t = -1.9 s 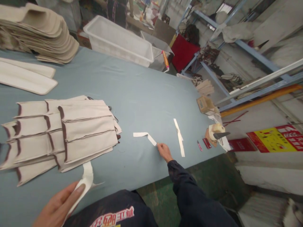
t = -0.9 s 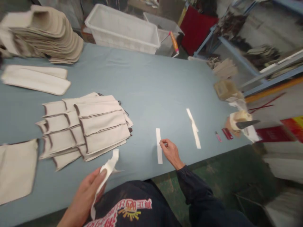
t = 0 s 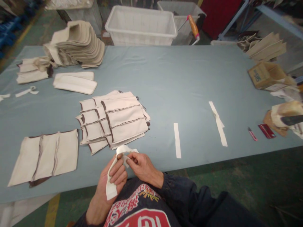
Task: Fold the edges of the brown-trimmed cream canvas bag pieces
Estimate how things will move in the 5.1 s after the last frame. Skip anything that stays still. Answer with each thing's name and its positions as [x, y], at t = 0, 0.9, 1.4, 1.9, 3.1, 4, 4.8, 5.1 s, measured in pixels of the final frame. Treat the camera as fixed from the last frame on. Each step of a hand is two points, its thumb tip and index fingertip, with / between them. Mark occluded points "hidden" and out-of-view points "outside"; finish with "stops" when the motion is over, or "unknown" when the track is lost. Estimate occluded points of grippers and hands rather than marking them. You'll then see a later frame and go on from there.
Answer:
bunch of white fabric strips: [118, 158] [97, 157] [100, 156] [102, 155] [125, 153] [140, 184] [138, 177] [129, 162]
white fabric strip: hidden [146, 145] [152, 145] [159, 159] [135, 148] [160, 149] [179, 103] [169, 115]
left hand: [117, 159]/[117, 159] [101, 161]/[95, 161] unknown
right hand: [127, 160]/[126, 163] [166, 145]/[165, 150] [171, 147]/[173, 153] [166, 158]/[172, 162] [132, 164]/[140, 165] [177, 127]/[181, 129] [180, 94]/[183, 97] [168, 116]/[173, 122]

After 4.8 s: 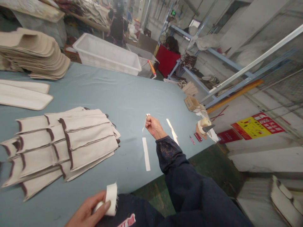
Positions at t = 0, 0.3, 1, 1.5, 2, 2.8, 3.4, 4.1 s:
bunch of white fabric strips: [110, 199] [99, 185] [102, 176] [100, 179] [100, 181] [98, 175] [97, 177] [101, 177]
white fabric strip: [146, 121] [139, 131] [134, 154] stops
left hand: [113, 200]/[114, 200] [102, 184]/[101, 195] [101, 174]/[94, 191] [102, 171]/[96, 183] [101, 169]/[94, 180] [98, 165]/[97, 178] [104, 169]/[97, 180] [104, 174]/[101, 187]
right hand: [146, 114]/[148, 117] [139, 132]/[142, 137] [138, 164]/[137, 170] [117, 178]/[116, 170] [106, 175]/[108, 187] [104, 174]/[109, 176] [106, 181]/[100, 176] [104, 175]/[106, 182]

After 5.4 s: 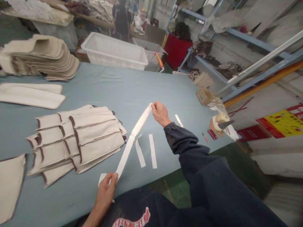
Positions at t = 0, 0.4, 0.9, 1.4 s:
bunch of white fabric strips: hidden [109, 181] [110, 182] [103, 207]
white fabric strip: [142, 120] [140, 119] [145, 101] [136, 122]
white fabric strip: hidden [127, 157] [119, 160] [120, 165]
right hand: [153, 105]/[152, 107] [148, 100]/[147, 103] [147, 99]/[146, 102] [137, 114]/[141, 118]

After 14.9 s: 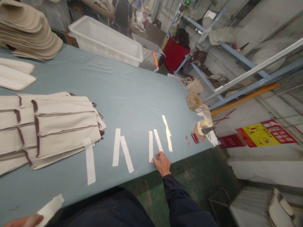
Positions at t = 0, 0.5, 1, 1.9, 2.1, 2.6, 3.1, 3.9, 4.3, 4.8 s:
bunch of white fabric strips: hidden hidden hidden [0, 222] [18, 210] [19, 204] [32, 208] [40, 221] outside outside
right hand: [155, 157]/[157, 155] [154, 154]/[158, 153] [123, 162]/[124, 164] [88, 183]/[88, 177] [66, 191]/[66, 178] [37, 206]/[34, 211] [44, 193]/[54, 209] [47, 201]/[59, 212] [34, 225]/[51, 225] [56, 205]/[65, 207]

